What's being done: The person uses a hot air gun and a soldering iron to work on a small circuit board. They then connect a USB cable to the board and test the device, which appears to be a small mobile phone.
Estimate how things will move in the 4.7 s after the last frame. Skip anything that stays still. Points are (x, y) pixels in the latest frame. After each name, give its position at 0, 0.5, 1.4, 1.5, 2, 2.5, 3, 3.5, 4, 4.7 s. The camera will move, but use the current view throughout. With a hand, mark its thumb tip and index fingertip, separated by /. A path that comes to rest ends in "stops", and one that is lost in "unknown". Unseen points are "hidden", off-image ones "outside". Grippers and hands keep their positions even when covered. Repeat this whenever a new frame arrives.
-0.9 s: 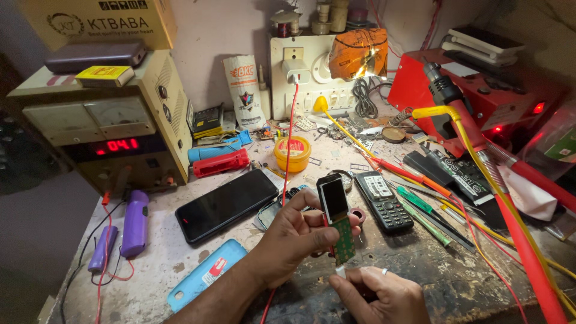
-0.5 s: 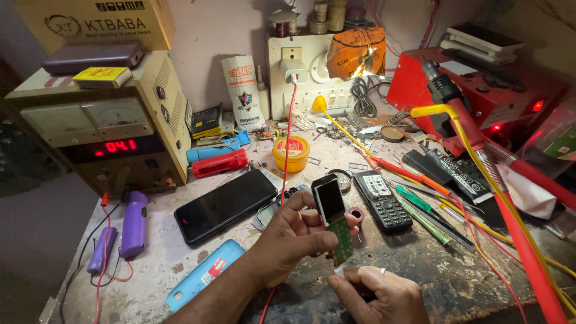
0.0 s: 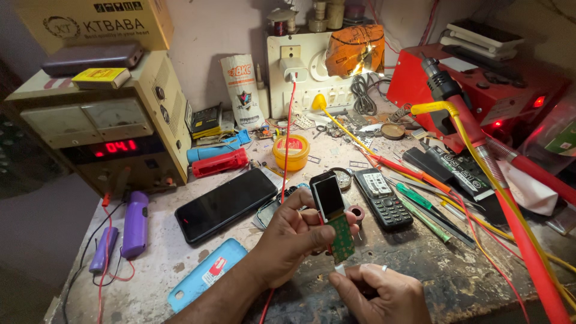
green phone circuit board with screen: (335, 217) (329, 214) (340, 183) (338, 185) (359, 188) (358, 193) (358, 199) (358, 199) (355, 200) (347, 185)
red USB cable with white plug: (340, 270) (340, 288) (357, 277) (353, 279) (364, 283) (365, 288) (366, 298) (364, 298) (360, 297) (362, 277)
left hand: (333, 232)/(328, 208) (325, 225)/(318, 205) (331, 188)/(328, 171) (328, 191)/(327, 172) (347, 198)/(347, 179) (345, 203)/(347, 183) (346, 208)/(347, 187) (345, 210)/(346, 188) (344, 209)/(341, 189) (338, 194)/(335, 176)
right hand: (334, 278)/(343, 271) (350, 271)/(351, 270) (376, 256)/(364, 256) (377, 251)/(364, 250) (385, 223)/(359, 231) (386, 232)/(360, 235) (385, 235)/(359, 240) (381, 235)/(358, 244) (379, 233)/(359, 247) (456, 228)/(457, 212)

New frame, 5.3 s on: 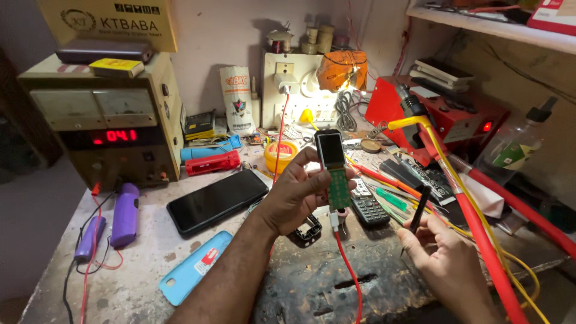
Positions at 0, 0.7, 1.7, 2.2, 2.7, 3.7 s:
red USB cable with white plug: (342, 251) (335, 249) (331, 257) (328, 257) stops
black metal tweezers: (417, 219) (400, 220) (406, 216) (403, 220) stops
right hand: (406, 224)/(411, 223) (370, 208)/(375, 199) (377, 210)/(382, 206) (372, 212)/(378, 208) (373, 212)/(377, 209) (369, 214)/(373, 210)

